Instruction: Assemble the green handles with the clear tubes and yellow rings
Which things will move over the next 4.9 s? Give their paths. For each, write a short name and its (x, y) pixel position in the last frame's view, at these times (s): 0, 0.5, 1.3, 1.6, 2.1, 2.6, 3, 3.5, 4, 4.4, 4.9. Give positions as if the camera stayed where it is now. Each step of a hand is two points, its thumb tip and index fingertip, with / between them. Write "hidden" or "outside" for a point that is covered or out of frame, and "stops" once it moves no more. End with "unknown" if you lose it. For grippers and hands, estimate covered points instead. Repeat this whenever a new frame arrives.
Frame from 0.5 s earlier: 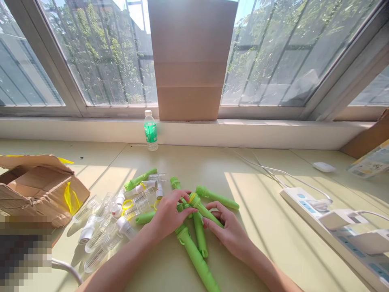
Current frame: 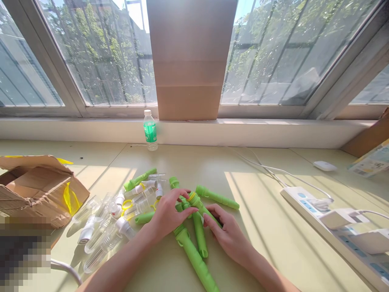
right hand: (205, 214)/(202, 219) (206, 213)/(200, 218) (207, 212)/(199, 218) (203, 219)/(200, 216) (205, 214)/(197, 209) (208, 214)/(198, 210) (208, 213)/(198, 212) (204, 218)/(203, 209) (206, 215)/(201, 209) (205, 214)/(198, 212) (206, 214)/(199, 214)

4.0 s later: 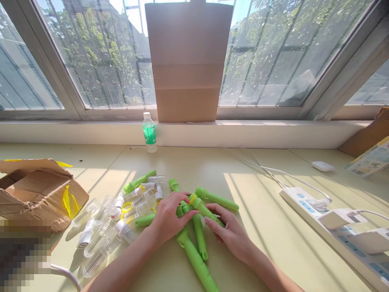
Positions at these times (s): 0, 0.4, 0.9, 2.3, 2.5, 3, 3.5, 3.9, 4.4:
right hand: (205, 216)/(201, 210) (204, 216)/(198, 214) (206, 215)/(198, 215) (203, 217)/(200, 215) (204, 216)/(198, 214) (206, 214)/(198, 221) (202, 219)/(202, 217) (204, 217)/(199, 216) (205, 215)/(197, 216)

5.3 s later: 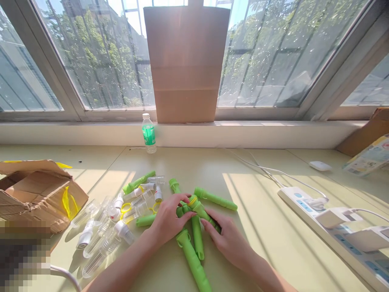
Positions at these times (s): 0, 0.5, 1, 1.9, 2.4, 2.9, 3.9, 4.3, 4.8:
green plastic handle: (207, 217) (206, 217) (207, 221) (209, 224) (211, 225) (211, 224) (206, 218) (207, 223) (209, 224)
right hand: (202, 219)/(196, 220) (202, 216)/(196, 216) (203, 213)/(198, 220) (204, 210)/(205, 229) (205, 212)/(205, 226) (204, 211)/(205, 227) (200, 216)/(197, 219) (201, 214)/(202, 228) (203, 212)/(204, 226)

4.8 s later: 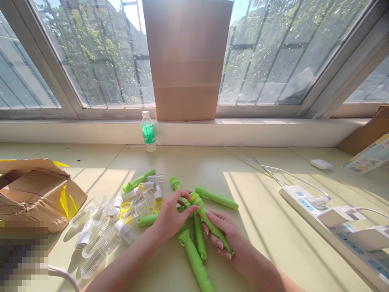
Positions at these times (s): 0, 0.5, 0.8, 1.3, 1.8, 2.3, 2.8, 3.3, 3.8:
left hand: (196, 207)/(191, 203) (196, 206)/(191, 203) (196, 208)/(191, 206) (196, 208)/(191, 206) (196, 208)/(192, 205) (200, 215)/(192, 204) (197, 213)/(192, 205) (196, 210)/(192, 206) (197, 210)/(194, 205)
right hand: (204, 211)/(205, 226) (206, 212)/(205, 223) (204, 210)/(204, 228) (201, 216)/(197, 212) (205, 212)/(201, 222) (207, 213)/(207, 223) (201, 217)/(201, 218) stops

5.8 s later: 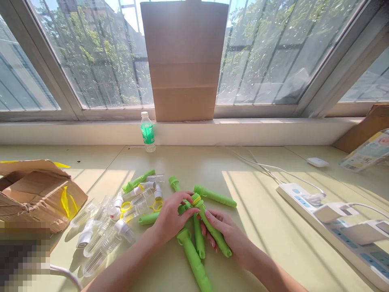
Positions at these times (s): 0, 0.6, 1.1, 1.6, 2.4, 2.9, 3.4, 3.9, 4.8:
left hand: (196, 209)/(192, 206) (196, 211)/(193, 206) (199, 214)/(194, 207) (202, 219)/(194, 207) (196, 210)/(195, 205) (197, 209)/(195, 208) (197, 210)/(196, 207) (197, 212)/(197, 205) (199, 214)/(198, 206)
right hand: (204, 210)/(203, 227) (202, 215)/(200, 217) (205, 210)/(201, 224) (206, 209)/(206, 225) (204, 211)/(201, 218) (205, 207)/(205, 227) (202, 212)/(206, 221) (206, 207)/(203, 224) (203, 212)/(203, 218)

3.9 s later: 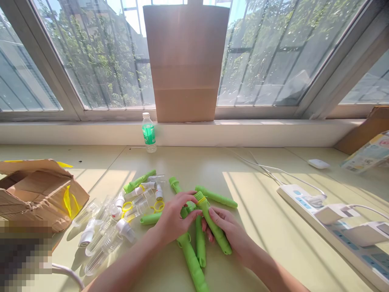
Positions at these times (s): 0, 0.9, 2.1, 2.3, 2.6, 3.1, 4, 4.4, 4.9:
green plastic handle: (213, 224) (215, 226) (212, 220) (214, 221) (216, 221) (215, 217) (214, 218) (215, 218) (214, 215)
left hand: (198, 212)/(198, 206) (200, 215)/(200, 207) (199, 213)/(198, 203) (200, 214)/(198, 204) (201, 218)/(200, 209) stops
right hand: (207, 207)/(204, 224) (205, 212)/(204, 218) (207, 206)/(205, 220) (207, 207)/(207, 221) (204, 213)/(206, 215) (205, 210)/(205, 218) (212, 205)/(207, 220) (214, 204)/(207, 219) (211, 206)/(204, 212)

